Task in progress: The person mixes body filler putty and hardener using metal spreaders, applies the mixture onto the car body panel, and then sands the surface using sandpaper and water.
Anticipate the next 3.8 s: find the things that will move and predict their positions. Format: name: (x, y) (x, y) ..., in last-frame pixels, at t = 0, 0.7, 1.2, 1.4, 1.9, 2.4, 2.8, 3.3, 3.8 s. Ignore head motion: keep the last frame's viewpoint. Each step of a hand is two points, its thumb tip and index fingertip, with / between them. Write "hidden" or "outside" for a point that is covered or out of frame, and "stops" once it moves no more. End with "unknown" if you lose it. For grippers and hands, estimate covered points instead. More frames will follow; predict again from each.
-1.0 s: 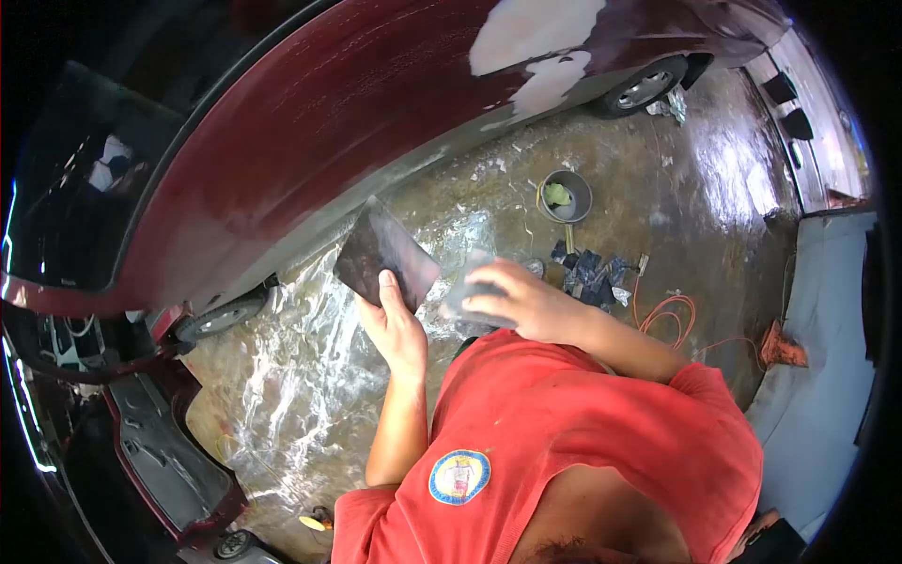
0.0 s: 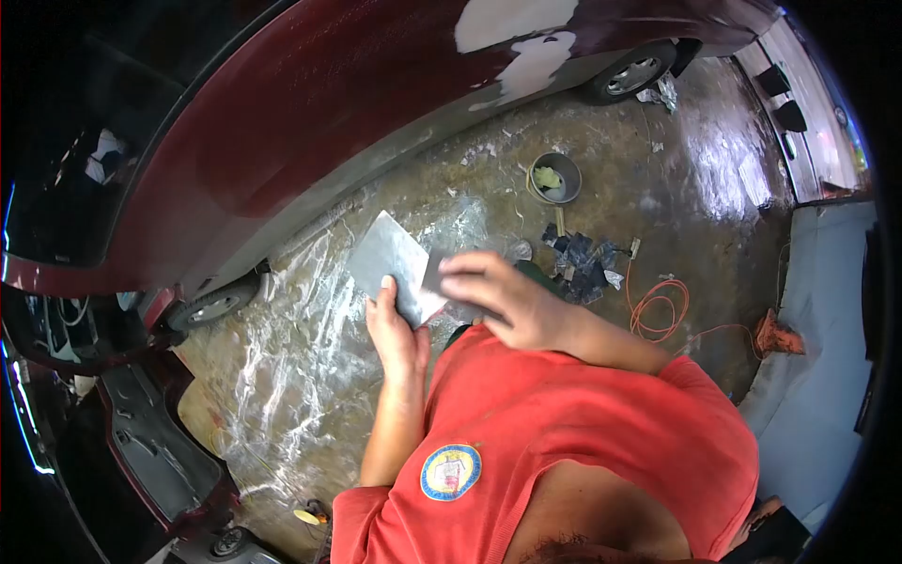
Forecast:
metal putty spreader: (393, 268) (523, 214) (479, 171) (484, 162) (464, 177) (461, 186) (456, 191) (461, 192) (479, 185)
metal putty spreader: (454, 286) (516, 174) (483, 157) (486, 155) (468, 169) (465, 179) (460, 182) (468, 187) (486, 183)
left hand: (385, 281)/(385, 266) (516, 211)/(510, 207) (479, 176)/(470, 172) (482, 167)/(478, 160) (464, 180)/(458, 177) (459, 189)/(455, 187) (455, 192)/(450, 190) (460, 192)/(457, 190) (479, 184)/(476, 182)
right hand: (479, 313)/(443, 287) (530, 185)/(514, 183) (551, 178)/(560, 174) (547, 181)/(556, 176) (549, 181)/(555, 176) (549, 182)/(554, 177) (548, 182)/(554, 176) (548, 183)/(558, 178) (551, 187)/(561, 179)

